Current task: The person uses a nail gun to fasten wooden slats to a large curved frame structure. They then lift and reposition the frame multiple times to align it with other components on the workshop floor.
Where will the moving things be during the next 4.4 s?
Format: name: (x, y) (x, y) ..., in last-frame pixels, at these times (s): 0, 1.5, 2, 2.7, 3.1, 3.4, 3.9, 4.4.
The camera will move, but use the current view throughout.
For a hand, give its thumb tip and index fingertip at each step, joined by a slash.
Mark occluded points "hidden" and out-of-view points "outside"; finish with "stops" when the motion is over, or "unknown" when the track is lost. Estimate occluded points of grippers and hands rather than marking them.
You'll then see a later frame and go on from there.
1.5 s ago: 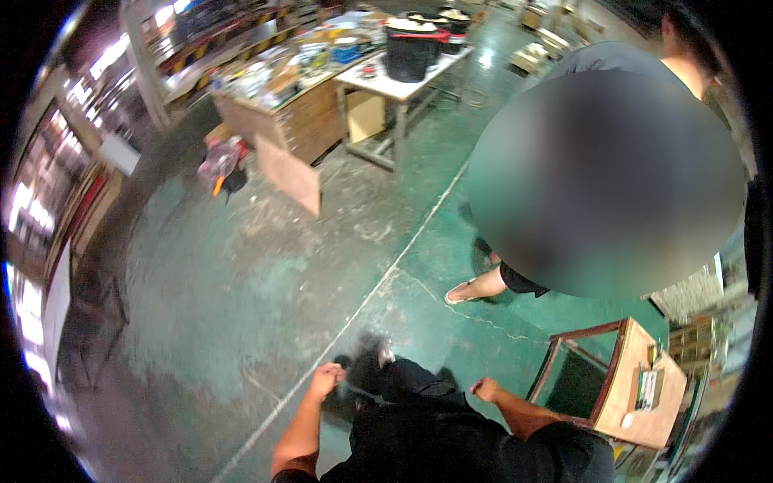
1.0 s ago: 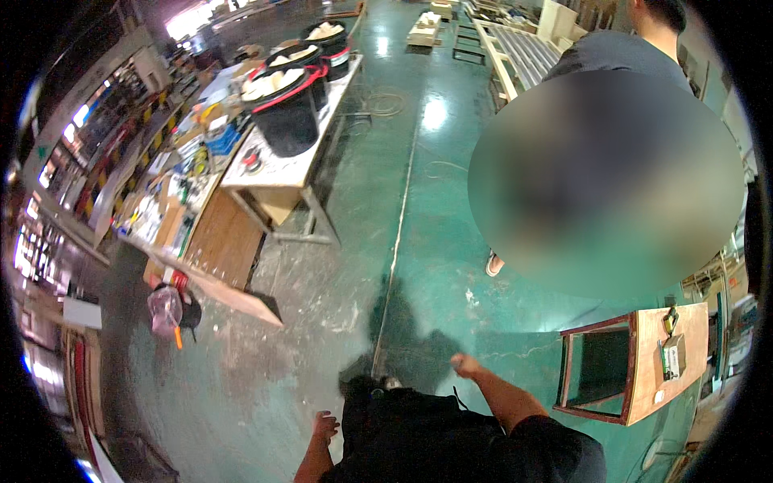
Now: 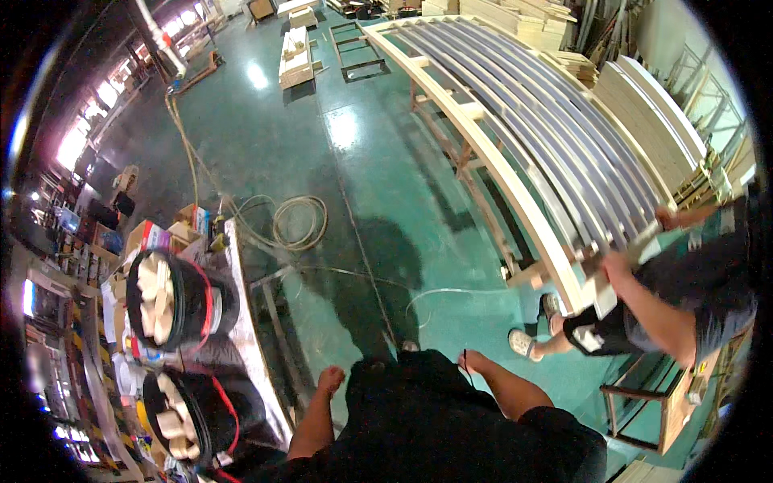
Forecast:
large slatted wooden frame: (525, 111) (429, 17) outside (461, 20) (458, 17) (452, 9) (409, 14) (372, 29)
left hand: (343, 366)/(343, 370) (330, 56)/(330, 57) (423, 22)/(430, 21) (468, 27)/(472, 28) (468, 24)/(472, 24) (466, 18)/(470, 18) (435, 18)/(440, 17) (412, 31)/(417, 31)
right hand: (457, 363)/(461, 363) (372, 35)/(381, 33) (374, 34)/(382, 36) (376, 35)/(379, 35) (376, 34)/(378, 34) (371, 29)/(372, 28) (330, 41)/(330, 40) (296, 62)/(294, 62)

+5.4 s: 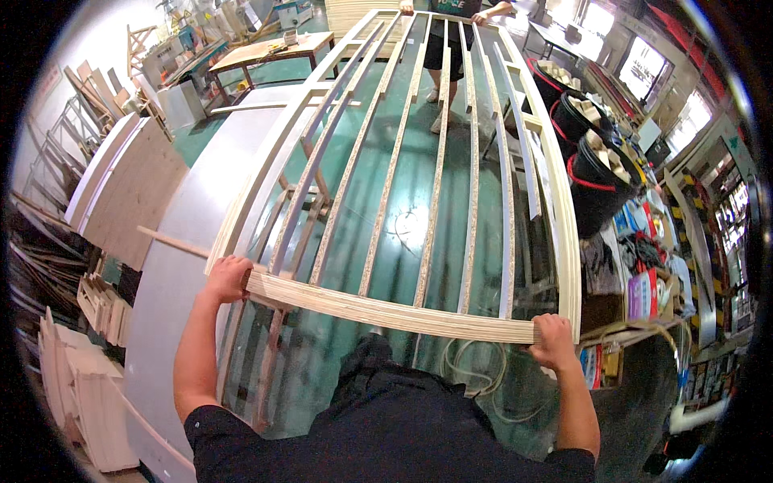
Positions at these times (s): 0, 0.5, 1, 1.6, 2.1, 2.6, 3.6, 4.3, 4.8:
large slatted wooden frame: (417, 121) (422, 52) (435, 11) outside outside outside outside outside outside
left hand: (245, 293)/(247, 271) (281, 156)/(286, 140) (324, 65)/(328, 55) (363, 9)/(359, 3) outside outside outside outside outside
right hand: (534, 346)/(536, 322) (521, 192)/(521, 166) (503, 93)/(512, 79) (492, 27)/(506, 25) (484, 8)/(496, 8) outside outside outside outside

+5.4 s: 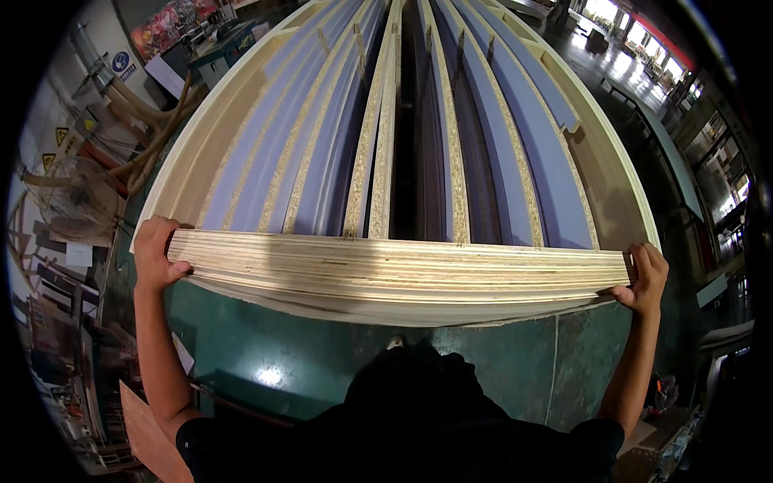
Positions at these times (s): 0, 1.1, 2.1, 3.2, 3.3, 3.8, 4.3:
large slatted wooden frame: (405, 78) (441, 75) (422, 68) (457, 84) (464, 92) (535, 97) (535, 97)
left hand: (191, 262)/(175, 230) (134, 254)/(135, 240) (137, 256)/(136, 240) (136, 261)/(134, 248) (153, 255)/(147, 244) (386, 371)/(384, 370) (465, 334)/(458, 336)
right hand: (610, 289)/(634, 253) (651, 283)/(646, 271) (653, 283)/(647, 272) (644, 289)/(647, 277) (646, 288)/(647, 278) (633, 284)/(635, 275) (540, 383)/(534, 386)

